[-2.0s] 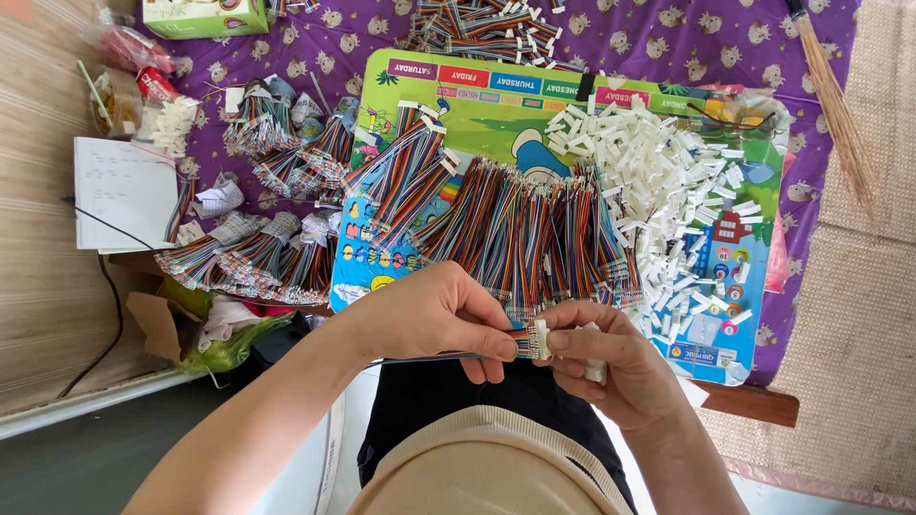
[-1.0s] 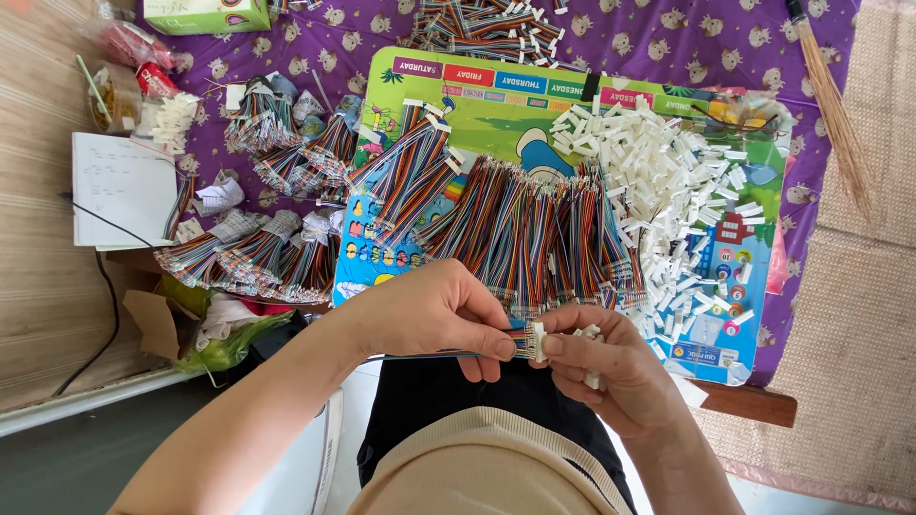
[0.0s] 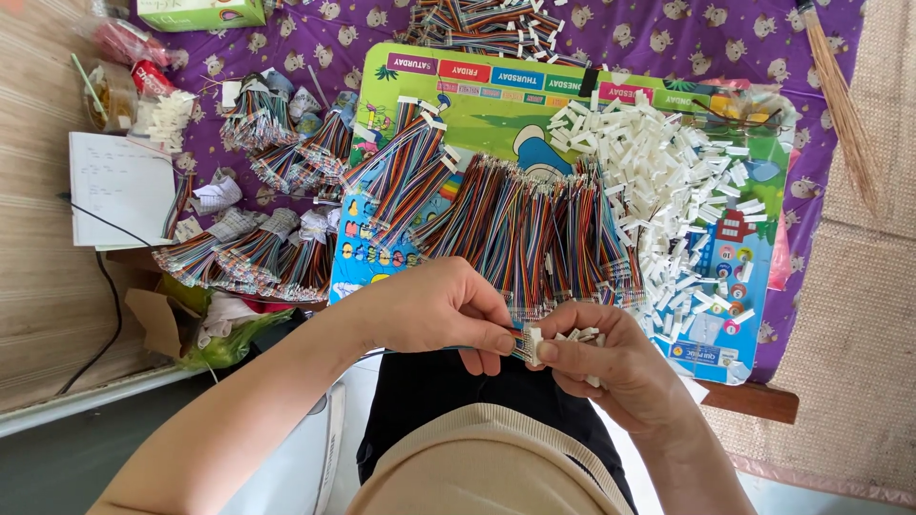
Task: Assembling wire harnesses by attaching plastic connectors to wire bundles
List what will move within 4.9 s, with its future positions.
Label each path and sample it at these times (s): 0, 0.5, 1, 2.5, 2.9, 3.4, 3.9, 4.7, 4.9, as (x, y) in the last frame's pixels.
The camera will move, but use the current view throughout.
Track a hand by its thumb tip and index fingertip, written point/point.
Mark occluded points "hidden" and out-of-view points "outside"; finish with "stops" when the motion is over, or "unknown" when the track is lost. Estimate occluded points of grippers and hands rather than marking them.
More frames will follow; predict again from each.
rainbow ribbon cable: (441, 348) (440, 360) (439, 360) (440, 353) (436, 330) (437, 339) (445, 378) stops
left hand: (515, 348)/(506, 361) (512, 358)/(505, 370) (514, 354)/(506, 366) (516, 346)/(487, 370) (505, 336)/(481, 362) (514, 339)/(493, 360) (502, 330)/(492, 338) (509, 320)/(499, 328) (506, 334)/(495, 340)
right hand: (541, 352)/(539, 342) (532, 354)/(533, 343) (532, 349)/(532, 337) (523, 348)/(532, 344) (524, 334)/(528, 328) (523, 338)/(529, 331) (534, 342)/(535, 339) stops

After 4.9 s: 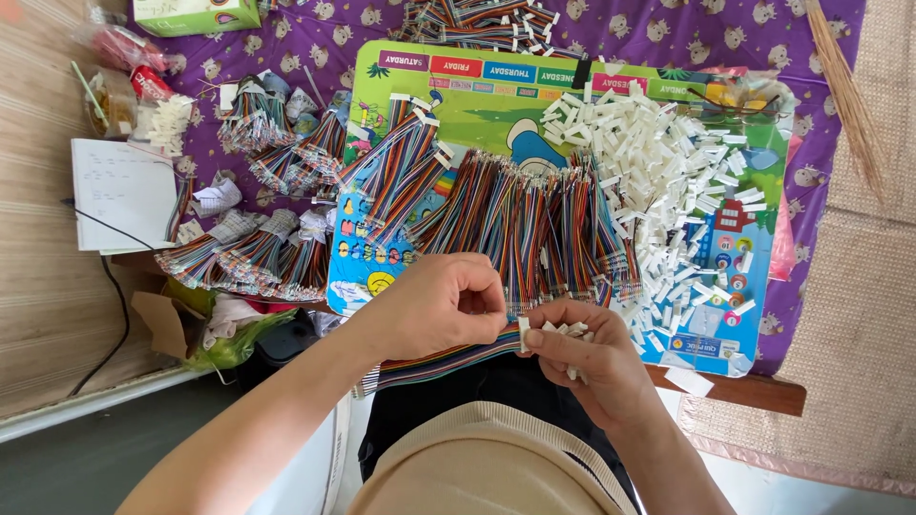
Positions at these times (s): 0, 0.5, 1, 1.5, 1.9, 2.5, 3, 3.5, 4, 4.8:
rainbow ribbon cable: (441, 363) (398, 173) (400, 151) stops
rainbow ribbon cable: hidden hidden (588, 236) (616, 248) (545, 223) (532, 247) (496, 341) (492, 352) (460, 337) (453, 339)
white plastic connector: (524, 333) (460, 160) (451, 135) stops
handful of white plastic connectors: (572, 338) (606, 339) (641, 341) (677, 343) (604, 367) (591, 349) (592, 344) (593, 337) (576, 319) (592, 348)
left hand: (502, 324)/(491, 330) (450, 170)/(445, 177) (491, 216)/(499, 201) (562, 294)/(576, 295) (566, 298)/(528, 312) (553, 279)/(570, 291) (562, 285)/(559, 298) (560, 303)/(561, 310) (541, 329)/(544, 337) (525, 341)/(523, 351)
right hand: (530, 337)/(529, 329) (603, 270)/(591, 292) (563, 301)/(572, 302) (664, 297)/(658, 313) (585, 312)/(582, 360) (545, 330)/(566, 369) (582, 281)/(563, 273) (567, 267)/(550, 273) (563, 290)/(543, 274) (562, 329)/(545, 315)

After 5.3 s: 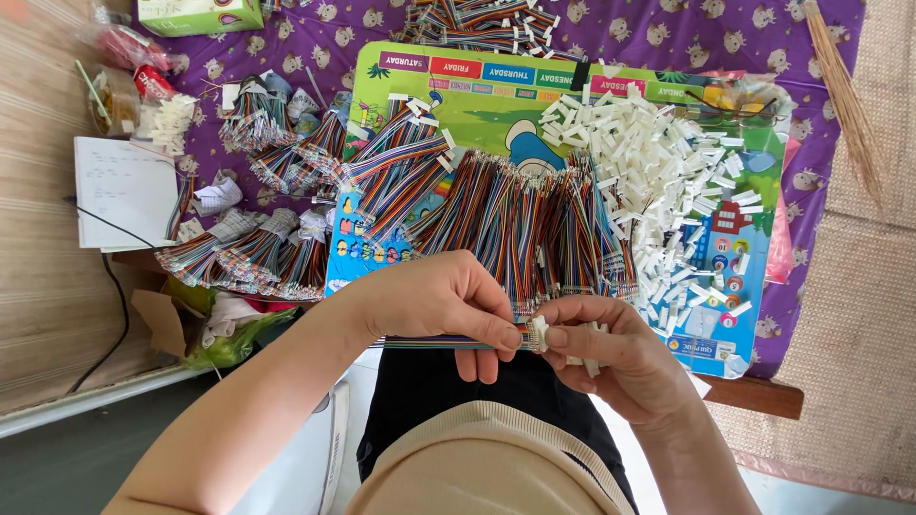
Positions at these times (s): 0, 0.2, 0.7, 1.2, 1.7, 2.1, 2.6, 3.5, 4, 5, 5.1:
white plastic connector: (540, 333) (539, 335) (540, 339) (538, 334) (531, 332) (533, 334) (531, 339) (531, 324) (526, 330) stops
handful of white plastic connectors: (587, 351) (586, 352) (593, 350) (595, 338) (585, 337) (586, 341) (585, 343) (581, 340) (575, 341) stops
left hand: (519, 342)/(505, 362) (520, 349)/(499, 364) (517, 344)/(501, 361) (518, 344)/(501, 359) (511, 342)/(494, 355) (514, 343)/(496, 357) (514, 352)/(497, 362) (522, 338)/(500, 358) (507, 338)/(488, 369) (502, 338)/(472, 364) (507, 337)/(482, 366)
right hand: (552, 342)/(537, 321) (551, 340)/(535, 323) (552, 345)/(538, 329) (545, 342)/(539, 330) (536, 339)/(532, 329) (539, 341)/(538, 325) (536, 345)/(538, 335) (532, 332)/(533, 325) (525, 336)/(529, 333) (514, 341)/(524, 340) (523, 336)/(527, 330)

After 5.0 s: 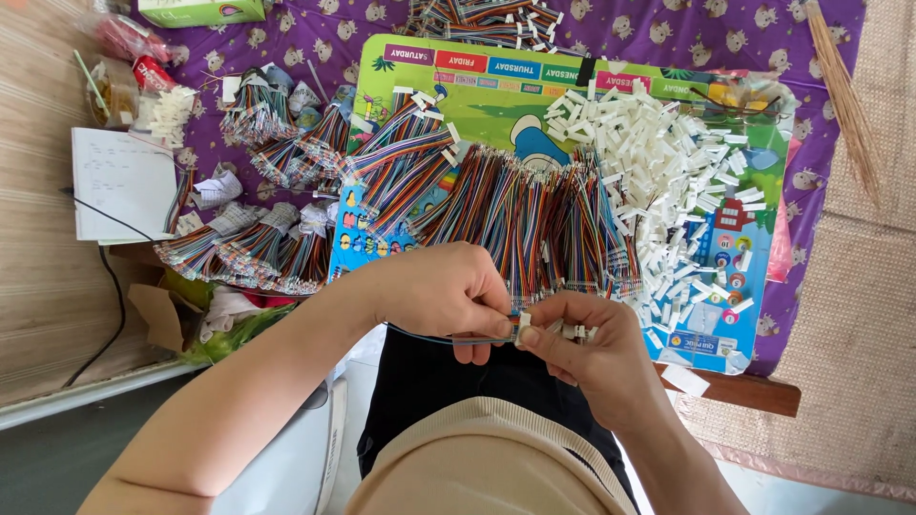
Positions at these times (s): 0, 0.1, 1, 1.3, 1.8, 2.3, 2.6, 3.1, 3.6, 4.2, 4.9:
rainbow ribbon cable: (444, 338) (444, 340) (431, 298) (432, 289) (442, 267) (444, 279) (432, 254) (397, 158) (397, 158) (397, 158) hidden
rainbow ribbon cable: hidden hidden hidden hidden hidden hidden hidden (603, 239) (635, 303) (560, 289) (497, 289)
white plastic connector: (524, 328) (527, 324) (524, 308) (529, 293) (538, 288) (535, 289) (514, 263) hidden hidden hidden hidden
handful of white plastic connectors: (575, 332) (577, 331) (572, 322) (575, 327) (581, 331) (579, 331) (593, 344) (619, 368) (649, 396) (597, 416) (575, 372)
left hand: (508, 331)/(478, 357) (513, 330)/(489, 358) (507, 317)/(473, 327) (510, 287)/(497, 312) (523, 301)/(499, 305) (520, 298)/(497, 305) (498, 271)/(481, 279) (501, 207)/(496, 203) (540, 255)/(570, 287) (551, 369)/(584, 368) (494, 231)/(516, 241)
right hand: (519, 334)/(529, 333) (528, 329)/(531, 323) (523, 313)/(528, 310) (531, 299)/(528, 295) (546, 296)/(541, 294) (541, 294)/(535, 292) (551, 285)/(547, 290) (606, 283)/(615, 310) (629, 353)/(611, 381) (557, 372)/(578, 409) (522, 368)/(526, 389)

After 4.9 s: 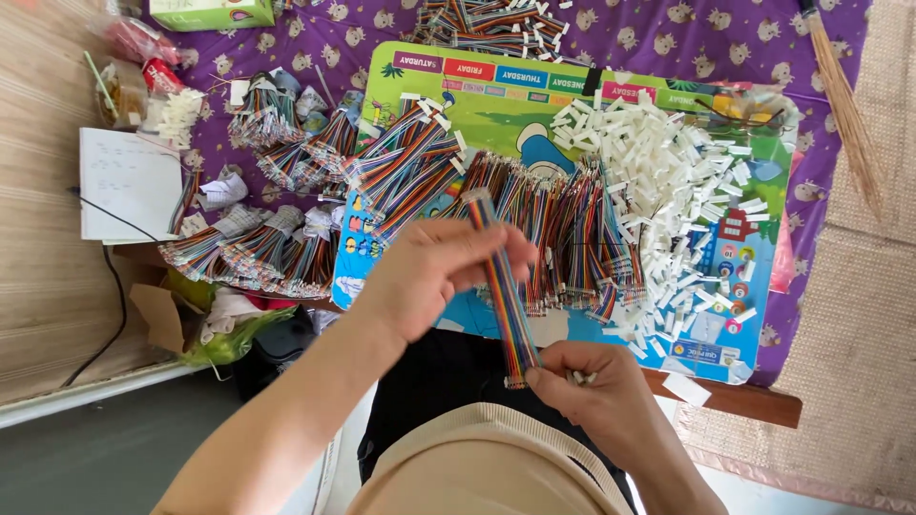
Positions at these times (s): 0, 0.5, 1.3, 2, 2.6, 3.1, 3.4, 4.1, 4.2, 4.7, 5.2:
rainbow ribbon cable: (504, 293) (500, 359) (489, 359) (473, 317) (465, 330) (450, 346) (452, 345) (450, 344) stops
white plastic connector: hidden hidden hidden hidden (543, 313) (543, 332) (544, 332) (542, 339) (541, 339) (539, 342) (534, 344)
handful of white plastic connectors: (580, 378) (584, 367) (591, 347) (574, 320) (587, 351) (586, 355) (589, 358) (590, 359) (590, 359) (588, 358) (584, 338)
left hand: (503, 236)/(525, 247) (557, 324)/(546, 341) (551, 313)/(552, 330) (525, 290)/(532, 305) (525, 312)/(537, 324) (520, 342)/(517, 358) (522, 341)/(516, 360) (523, 341)/(511, 360) (522, 341)/(510, 358) (520, 350)/(504, 362) (516, 347)/(502, 361)
right hand: (527, 373)/(531, 394) (562, 273)/(549, 284) (561, 291)/(549, 300) (573, 297)/(545, 269) (551, 323)/(539, 307) (550, 338)/(547, 319) (553, 339)/(545, 318) (555, 344)/(546, 325) (554, 345)/(543, 327) (552, 347)/(544, 330) (540, 349)/(535, 339)

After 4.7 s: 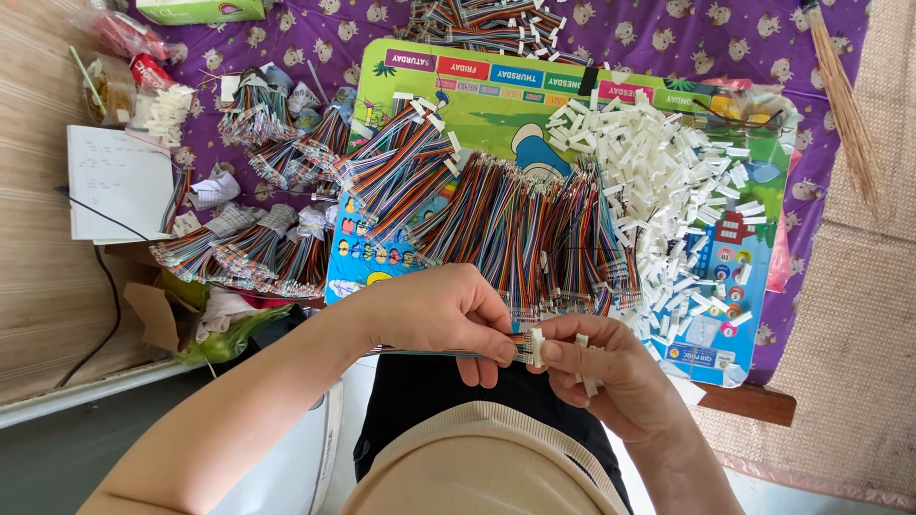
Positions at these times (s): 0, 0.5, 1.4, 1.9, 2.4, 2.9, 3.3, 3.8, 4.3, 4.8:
rainbow ribbon cable: (444, 352) (441, 347) (446, 345) (440, 356) (445, 340) (457, 341) (448, 333) (443, 322) (397, 170) (404, 180)
white plastic connector: (537, 348) (531, 351) (540, 347) (532, 341) (535, 330) (544, 332) (538, 330) (532, 322) (448, 164) (450, 166)
handful of white plastic connectors: (585, 365) (582, 345) (588, 343) (582, 346) (584, 342) (590, 346) (584, 337) (576, 335) hidden hidden
left hand: (517, 359)/(501, 371) (513, 356)/(498, 370) (522, 351)/(503, 363) (511, 352)/(510, 370) (523, 335)/(517, 350) (528, 314)/(509, 338) (523, 328)/(504, 356) (511, 320)/(481, 332) (460, 191)/(448, 152) (519, 262)/(524, 237)
right hand: (549, 353)/(542, 335) (537, 356)/(533, 345) (542, 352)/(541, 345) (536, 347)/(535, 335) (538, 337)/(538, 330) (546, 335)/(545, 331) (538, 338)/(541, 334) (532, 327)/(535, 325) (603, 294)/(598, 312) (597, 288)/(596, 295)

